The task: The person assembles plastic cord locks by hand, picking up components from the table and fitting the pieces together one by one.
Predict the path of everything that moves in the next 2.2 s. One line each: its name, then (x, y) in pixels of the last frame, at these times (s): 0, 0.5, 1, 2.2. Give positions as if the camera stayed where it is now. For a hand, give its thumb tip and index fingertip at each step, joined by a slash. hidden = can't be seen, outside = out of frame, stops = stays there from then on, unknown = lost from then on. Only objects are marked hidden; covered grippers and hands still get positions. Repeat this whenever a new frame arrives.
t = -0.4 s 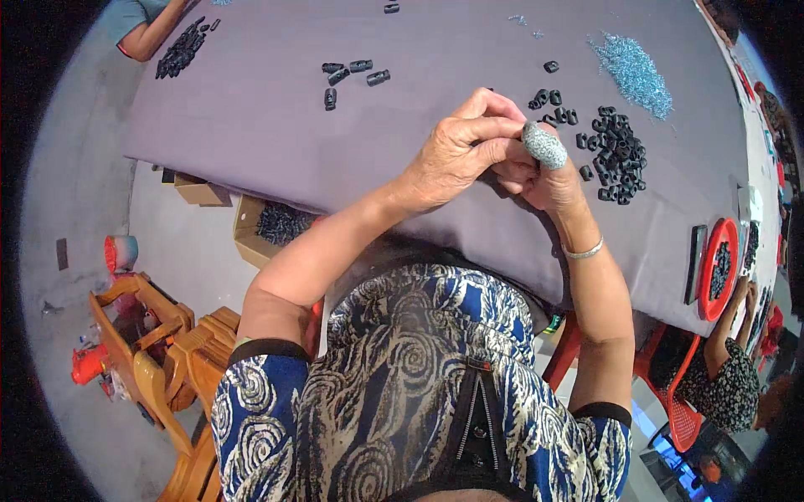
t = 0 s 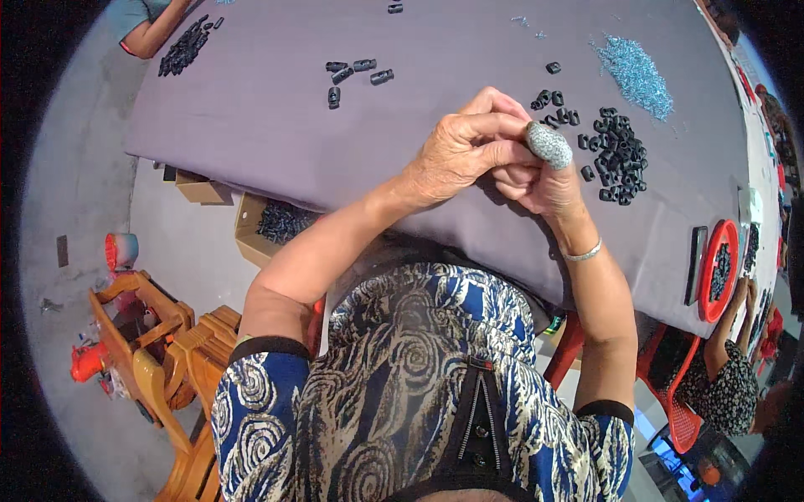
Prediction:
black plastic cord lock: (526, 133) (513, 125) (503, 128) (376, 65)
left hand: (523, 154)/(537, 132) (516, 147)/(526, 115) (515, 145)/(520, 122) (380, 66)/(376, 59)
right hand: (538, 129)/(509, 147) (526, 112)/(514, 141) (514, 124)/(503, 143) (469, 133)/(467, 145)

